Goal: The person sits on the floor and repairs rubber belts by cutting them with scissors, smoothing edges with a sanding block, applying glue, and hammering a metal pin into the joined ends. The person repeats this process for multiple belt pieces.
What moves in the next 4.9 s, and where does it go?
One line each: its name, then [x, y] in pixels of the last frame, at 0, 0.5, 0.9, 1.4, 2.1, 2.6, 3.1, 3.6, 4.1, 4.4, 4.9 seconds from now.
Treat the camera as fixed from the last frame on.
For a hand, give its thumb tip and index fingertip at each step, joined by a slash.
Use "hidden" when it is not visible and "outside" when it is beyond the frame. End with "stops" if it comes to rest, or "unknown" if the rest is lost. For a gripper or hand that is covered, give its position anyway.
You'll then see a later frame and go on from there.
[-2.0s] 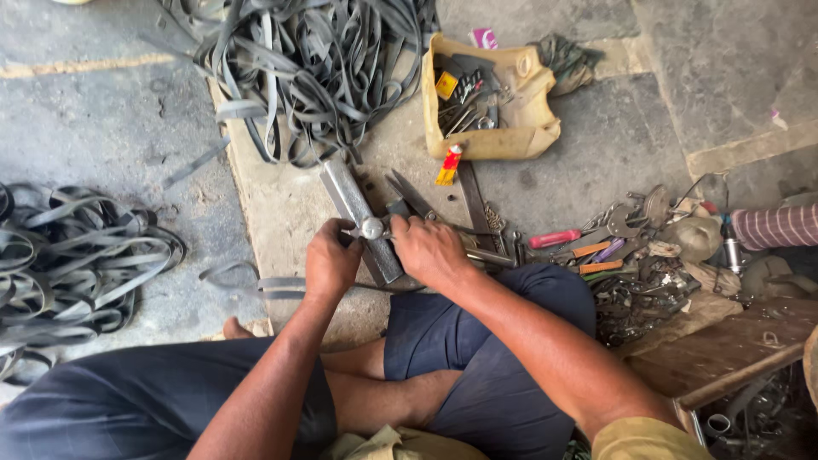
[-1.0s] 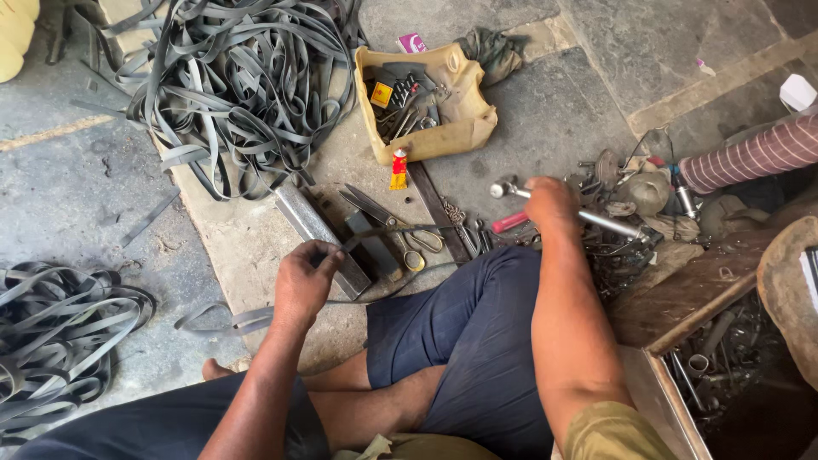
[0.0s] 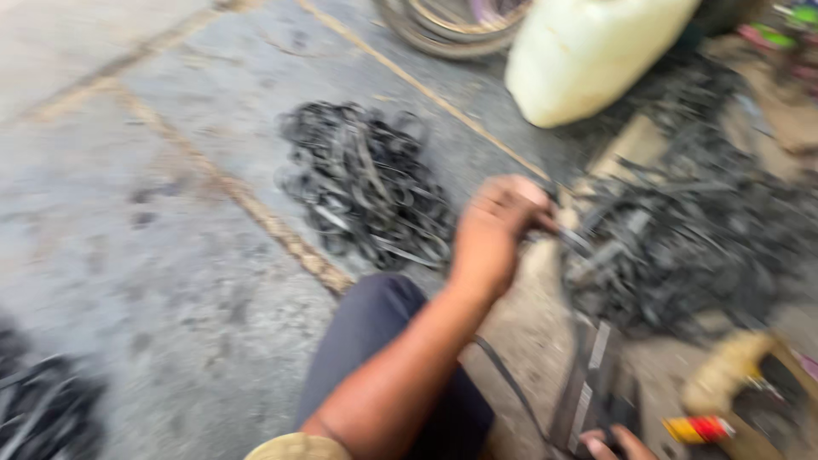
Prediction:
dark rubber belt with joined ends: [509, 376] [505, 323] [528, 392] [409, 247] hidden hidden hidden hidden hidden hidden hidden
long grey rubber strip: hidden hidden hidden hidden hidden hidden [611, 293] [624, 336] [524, 438] [509, 390] [540, 401]
left hand: [531, 201]/[530, 196] [472, 173]/[468, 174] [516, 402]/[529, 391] [410, 242]/[422, 231] [424, 260]/[430, 247] [598, 303]/[603, 304] [632, 296]/[626, 292] [590, 329]/[592, 327] outside [391, 303]/[393, 298] [354, 206]/[355, 206]

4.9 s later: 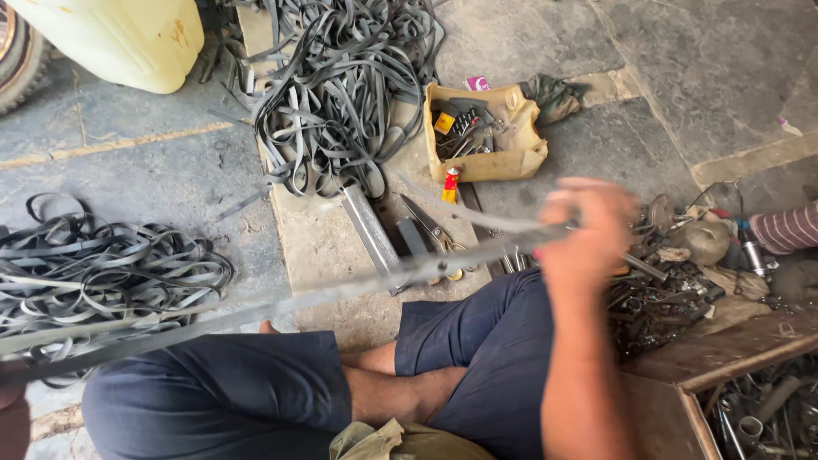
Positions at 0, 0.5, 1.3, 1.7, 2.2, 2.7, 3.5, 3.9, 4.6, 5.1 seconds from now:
long grey rubber strip: [345, 289] [358, 286] [355, 257] [328, 257] [328, 257] [319, 247] [366, 295] [390, 315] stops
left hand: [55, 335]/[60, 332] [234, 305]/[241, 304] [219, 296]/[218, 299] [124, 303]/[117, 312] [82, 324]/[86, 318] [69, 284]/[62, 265] [348, 272]/[352, 265] [382, 272]/[385, 271] [378, 271]/[376, 270] [378, 271]/[377, 275]
right hand: [553, 207]/[553, 203] [515, 252]/[519, 218] [481, 226]/[486, 223] [503, 214]/[509, 215] [515, 210]/[520, 213] [508, 227]/[511, 228] [374, 274]/[366, 250] [386, 248]/[390, 241] [394, 253]/[391, 244] [405, 243]/[404, 232]

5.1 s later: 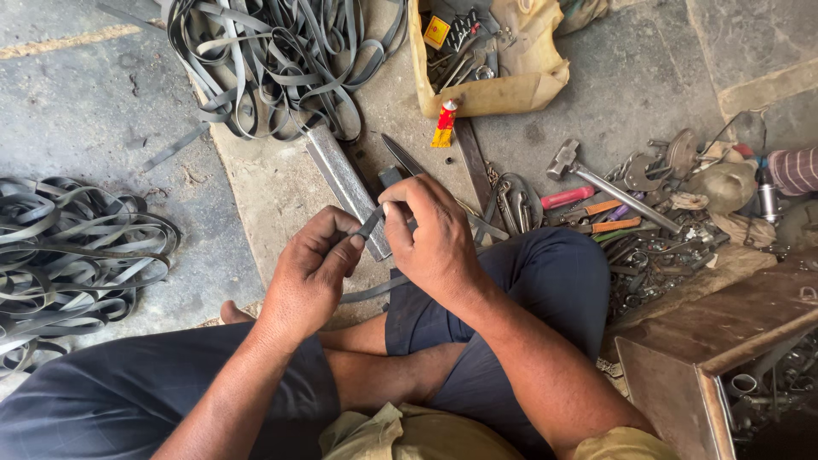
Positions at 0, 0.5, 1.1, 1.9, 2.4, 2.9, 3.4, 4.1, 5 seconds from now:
long grey rubber strip: [373, 291] [373, 292] [374, 291] [373, 290] [368, 294] [334, 253] [318, 220] [303, 216] [304, 238]
left hand: [359, 241]/[359, 245] [360, 240]/[359, 246] [347, 242]/[351, 249] [360, 252]/[373, 250] [353, 245]/[356, 243] [237, 221]/[251, 224] [11, 213]/[34, 232] outside [165, 172]/[172, 173]
right hand: [392, 207]/[391, 196] [398, 198]/[400, 189] [389, 205]/[378, 184] [382, 243]/[374, 232] [374, 214]/[372, 224] [363, 250]/[361, 257] [472, 201]/[471, 209] [483, 199]/[482, 201] [342, 251]/[320, 255]

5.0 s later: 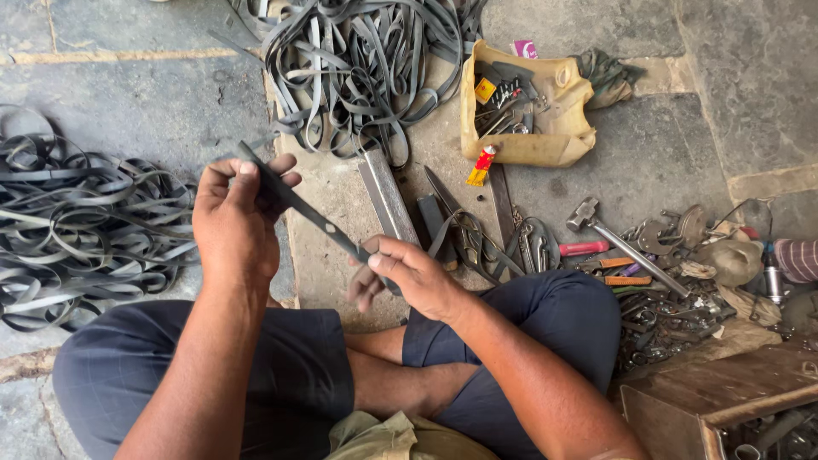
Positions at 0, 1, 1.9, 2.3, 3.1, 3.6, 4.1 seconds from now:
long grey rubber strip: [345, 243] [367, 238] [345, 217] [353, 321] stops
left hand: [244, 166]/[249, 167] [321, 195]/[326, 191] [302, 189]/[294, 164] [315, 210]/[315, 186] [355, 227]/[354, 211] [351, 221]/[350, 203] [355, 219]/[354, 185]
right hand: [375, 260]/[354, 262] [385, 257]/[363, 251] [410, 297]/[415, 293] [439, 243]/[436, 231] [475, 220]/[477, 215] [480, 223]/[475, 214] [455, 247]/[475, 227]

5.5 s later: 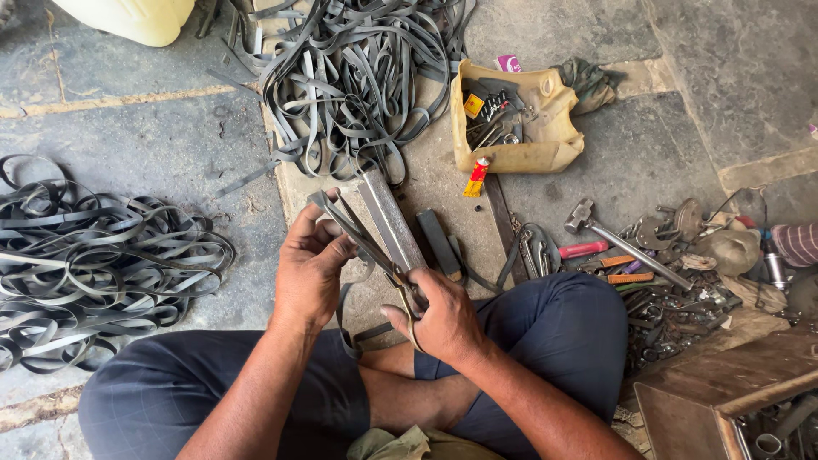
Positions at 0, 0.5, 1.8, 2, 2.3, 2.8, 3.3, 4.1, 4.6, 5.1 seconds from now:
long grey rubber strip: [366, 333] [366, 335] [364, 334] [368, 332] [367, 334] [367, 333] [376, 328] [367, 250] [362, 242] [360, 237]
brass-handled scissors: [391, 271] [412, 269] [582, 212] [544, 213] [528, 210] stops
left hand: [352, 238]/[335, 192] [352, 236]/[336, 191] [322, 237]/[317, 229] [335, 241]/[333, 231] [339, 243]/[334, 216] [379, 260]/[377, 216] [370, 243]/[386, 240] [334, 229]/[366, 214] [322, 217]/[342, 210] [294, 205]/[309, 187]
right hand: [386, 311]/[407, 285] [402, 294]/[424, 284] [558, 212]/[560, 221] [521, 198]/[527, 210] [500, 202]/[505, 206] [405, 229]/[389, 241] [389, 255]/[384, 249] [380, 266]/[382, 239] [389, 251]/[387, 255] [398, 255]/[398, 264]

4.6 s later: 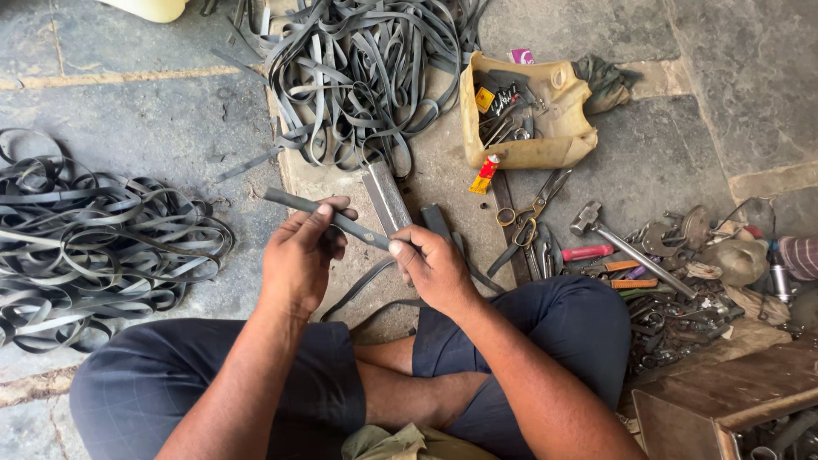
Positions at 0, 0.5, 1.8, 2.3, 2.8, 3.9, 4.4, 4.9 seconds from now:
long grey rubber strip: [364, 235] [362, 229] [315, 246] [263, 252] [270, 255] [346, 232] [355, 266] [381, 247]
left hand: [324, 207]/[345, 201] [296, 194]/[313, 176] outside/[26, 235] unknown
right hand: [391, 245]/[389, 249] [400, 249]/[399, 259] [462, 247]/[455, 251] [478, 242]/[474, 243] [473, 243]/[470, 244] [474, 245]/[474, 240] [400, 264]/[399, 257] [436, 250]/[436, 245]

